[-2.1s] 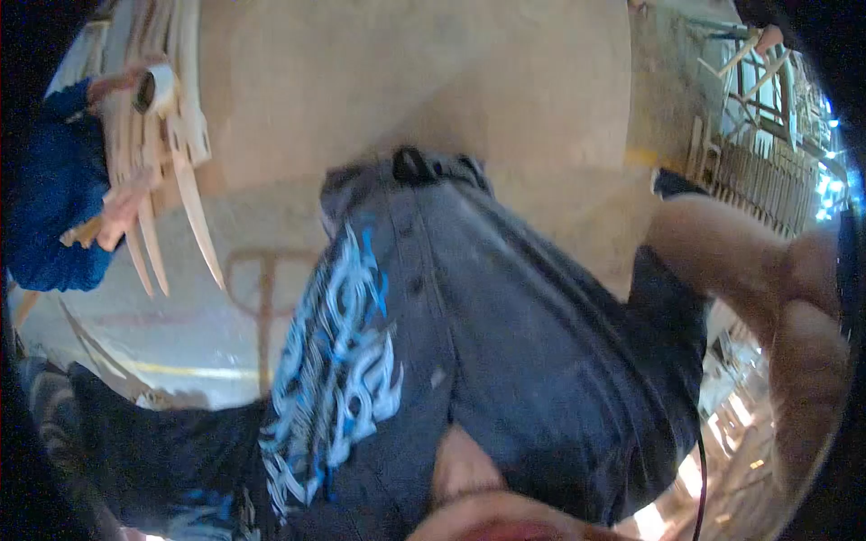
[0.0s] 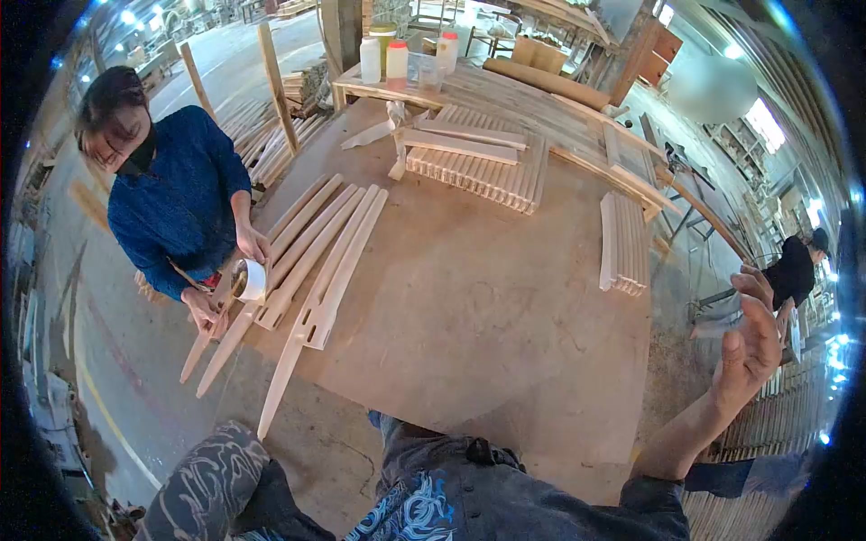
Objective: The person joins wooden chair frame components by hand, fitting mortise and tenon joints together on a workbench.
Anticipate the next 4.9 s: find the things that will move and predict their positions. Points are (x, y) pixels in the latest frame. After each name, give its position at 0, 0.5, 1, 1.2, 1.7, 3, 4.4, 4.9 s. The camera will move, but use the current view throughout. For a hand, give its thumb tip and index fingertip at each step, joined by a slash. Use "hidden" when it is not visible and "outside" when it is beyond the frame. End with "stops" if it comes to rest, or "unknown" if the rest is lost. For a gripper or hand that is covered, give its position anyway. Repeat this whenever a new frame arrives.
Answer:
long tapered wooden chair leg: (309, 314) (309, 314) (309, 314) (309, 314) (313, 300) (519, 332) (508, 327) (508, 327)
short mortised wooden chair leg: (346, 270) (346, 270) (346, 270) (346, 270) (372, 288) (497, 396) stops
curved wooden rail with tenons: (608, 243) (608, 243) (608, 243) (608, 243) (608, 243) (617, 238) (562, 239) (609, 263)

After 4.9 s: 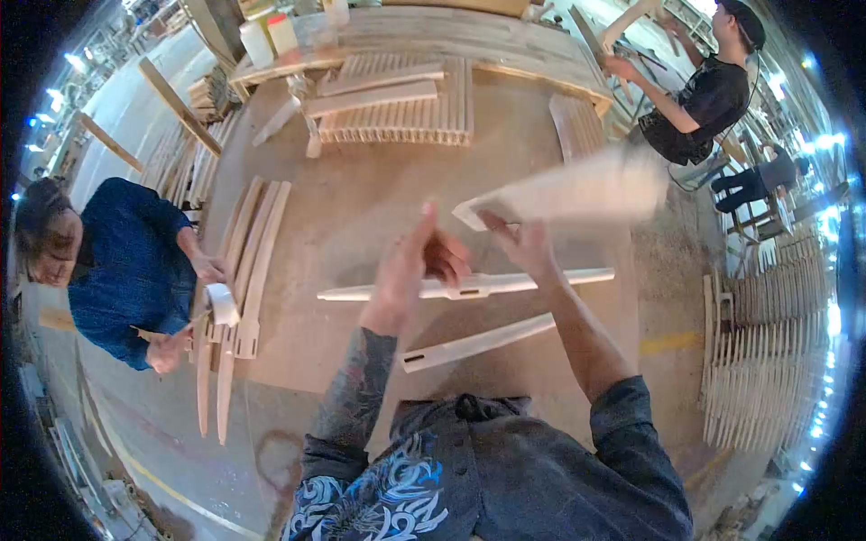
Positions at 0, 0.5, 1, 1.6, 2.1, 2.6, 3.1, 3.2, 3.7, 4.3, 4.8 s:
long tapered wooden chair leg: (474, 285) (474, 285) (457, 286) (464, 287) (454, 291) (443, 286) (423, 283) (404, 287) (412, 283) (460, 293) (453, 299)
short mortised wooden chair leg: (480, 344) (480, 344) (480, 344) (480, 344) (480, 344) (480, 344) (454, 355) (520, 337) (567, 321) (544, 190) (591, 166)
curved wooden rail with tenons: (562, 193) (522, 202) (522, 226) (546, 274) (488, 348) (435, 285) (369, 235) (366, 236) (400, 230) (456, 247) (454, 261)
left hand: (433, 215)/(462, 257) (429, 260)/(442, 266) (407, 262)/(412, 275) (447, 300)/(447, 276) (440, 304)/(438, 273) (502, 347)/(510, 313) (495, 286)/(488, 254) (489, 273)/(483, 249) (488, 245)/(480, 211) (493, 234)/(489, 216) (489, 235)/(490, 216)
right hand: (490, 218)/(491, 202) (509, 210)/(500, 211) (512, 232)/(501, 236) (489, 296)/(489, 280) (471, 308)/(464, 293) (473, 309)/(471, 290) (449, 324)/(448, 299) (464, 341)/(462, 316) (543, 339)/(546, 320) (566, 239)/(571, 189) (599, 212)/(582, 145)

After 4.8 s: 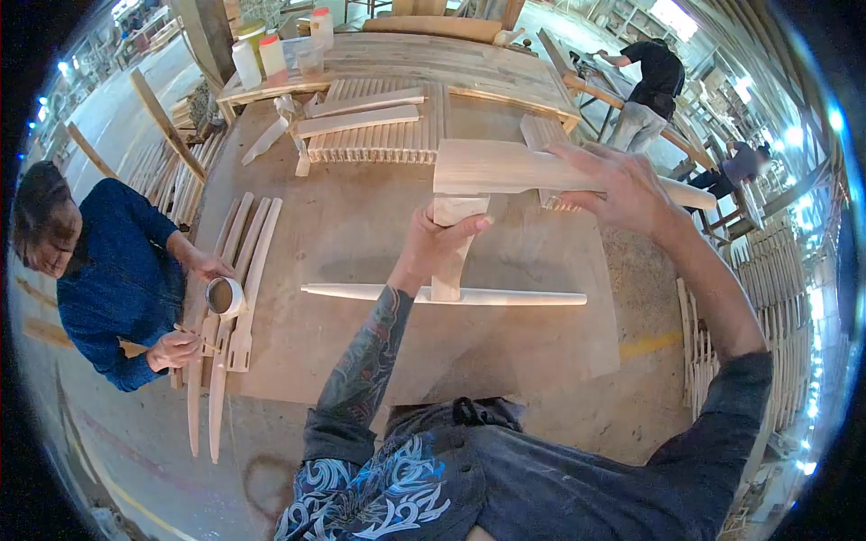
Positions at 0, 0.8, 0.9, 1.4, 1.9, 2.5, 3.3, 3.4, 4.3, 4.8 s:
long tapered wooden chair leg: (447, 295) (439, 253) (428, 258) (348, 307) (349, 340) (426, 276) (417, 225) (406, 223) (396, 219) (415, 233)
short mortised wooden chair leg: (562, 170) (568, 207) (562, 209) (554, 226) (542, 418) (509, 411) (485, 405) (484, 398) (471, 394) (469, 398)
curved wooden rail with tenons: (453, 248) (448, 233) (445, 238) (447, 273) (386, 385) (432, 350) (414, 308) (406, 305) (400, 298) (405, 317)
left hand: (481, 226)/(480, 211) (492, 160)/(507, 138) (492, 169)/(507, 147) (499, 180)/(475, 204) (478, 405)/(457, 405) (435, 420)/(423, 421) (411, 378)/(403, 379) (405, 373)/(398, 374) (388, 359)/(369, 342) (399, 394)/(384, 388)
right hand: (572, 199)/(555, 146) (560, 213)/(551, 165) (559, 219)/(547, 165) (498, 234)/(492, 149) (482, 250)/(478, 239) (441, 274)/(449, 257) (422, 232)/(426, 213) (410, 230)/(415, 211) (403, 216)/(419, 213) (413, 230)/(431, 221)

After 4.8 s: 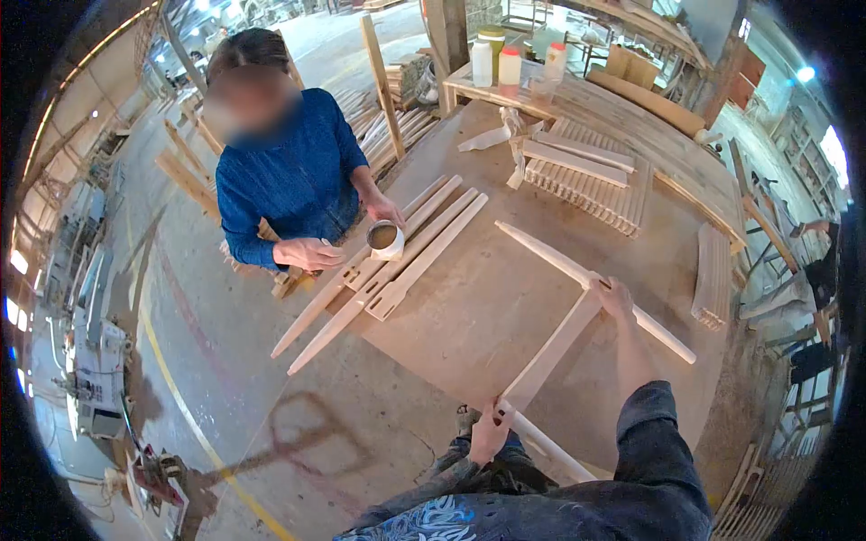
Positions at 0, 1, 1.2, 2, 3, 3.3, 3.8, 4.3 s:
long tapered wooden chair leg: (597, 285) hidden hidden (754, 479) hidden hidden hidden hidden
short mortised wooden chair leg: (552, 449) (606, 408) (583, 370) (523, 379) (752, 494) (780, 480) hidden (825, 291)
curved wooden rail with tenons: (552, 352) (711, 426) (700, 416) (681, 450) (734, 531) (743, 539) hidden (837, 292)
left hand: (511, 412)/(498, 401) (656, 407)/(664, 362) (655, 379)/(669, 344) (619, 416)/(626, 387) unknown
right hand: (593, 283)/(607, 282) (778, 434)/(777, 421) (768, 439)/(768, 428) (762, 464)/(762, 457) unknown

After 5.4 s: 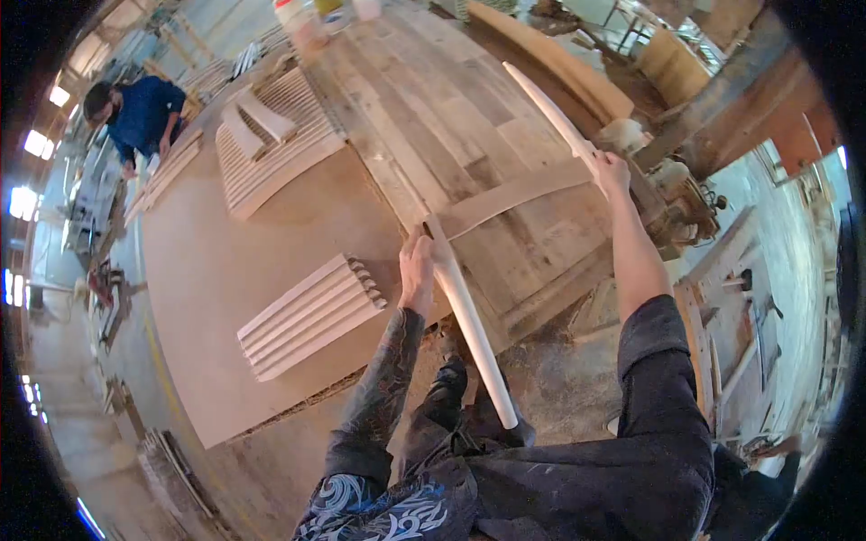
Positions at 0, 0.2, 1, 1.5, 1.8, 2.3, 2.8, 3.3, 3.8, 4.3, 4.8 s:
long tapered wooden chair leg: (593, 160) (580, 157) hidden hidden hidden (528, 151) stops
short mortised wooden chair leg: (463, 311) (464, 314) hidden hidden hidden (344, 305) stops
long tapered wooden chair leg: (162, 173) (162, 173) (162, 173) (162, 173) (162, 173) (162, 173) (162, 173) (162, 173) (162, 173) (162, 173) (161, 193)
left hand: (424, 239)/(420, 227) (421, 275)/(414, 255) (205, 519)/(202, 503) (248, 515)/(251, 513) (188, 480)/(193, 473) (134, 386)/(138, 383) (137, 338)/(146, 338) (153, 293)/(154, 292) (157, 271)/(160, 272) (149, 270)/(152, 271) (163, 193)/(162, 171)
right hand: (595, 150)/(600, 155) (579, 145)/(585, 137) (203, 487)/(200, 480) (173, 446)/(175, 443) (185, 440)/(190, 434) (162, 414)/(172, 408) (173, 409)/(179, 405) (181, 385)/(185, 390) (174, 368)/(179, 372) (141, 304)/(146, 306) (129, 292)/(134, 292)

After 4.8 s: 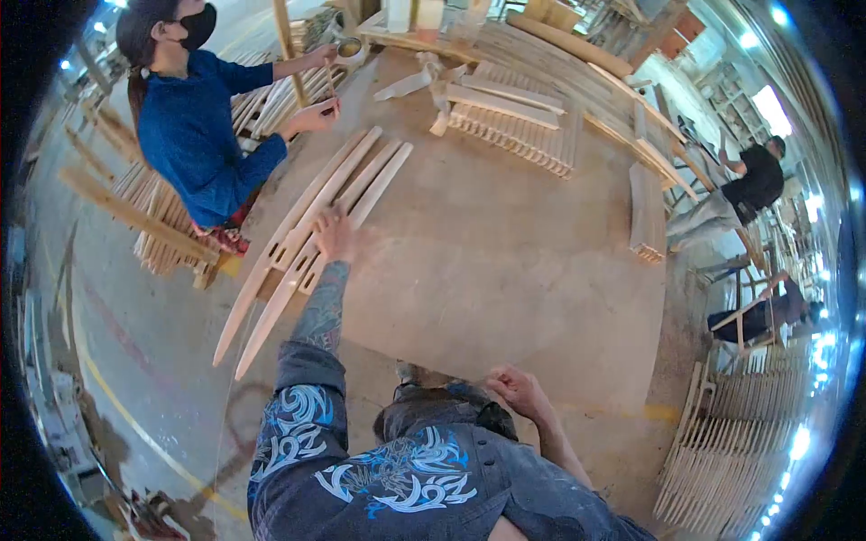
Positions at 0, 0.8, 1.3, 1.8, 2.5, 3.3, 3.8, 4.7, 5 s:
long tapered wooden chair leg: (303, 264) (547, 311) (536, 314) (543, 307) (543, 307) (534, 302) (522, 301) (524, 295) (534, 286)
short mortised wooden chair leg: (356, 216) (589, 343) (590, 332) (585, 329) (585, 329) (585, 329) (585, 329) (585, 329) (599, 328)
curved wooden rail with tenons: (636, 210) (636, 210) (628, 208) (615, 263) (603, 197) (631, 274) (608, 304) (580, 361) (589, 294)
left hand: (369, 231)/(339, 200) (587, 350)/(604, 324) (588, 342)/(602, 309) (592, 292)/(596, 257) (669, 241)/(652, 224) (531, 296)/(534, 279) (508, 299)/(518, 281) (605, 316)/(608, 291) (620, 278)/(614, 264)
right hand: (492, 385)/(494, 377) (621, 305)/(619, 303) (640, 250)/(643, 249) (650, 291)/(649, 296) (649, 290)/(674, 265) (584, 293)/(583, 287) (561, 304)/(564, 297) (554, 314)/(556, 302) (557, 307)/(564, 294)

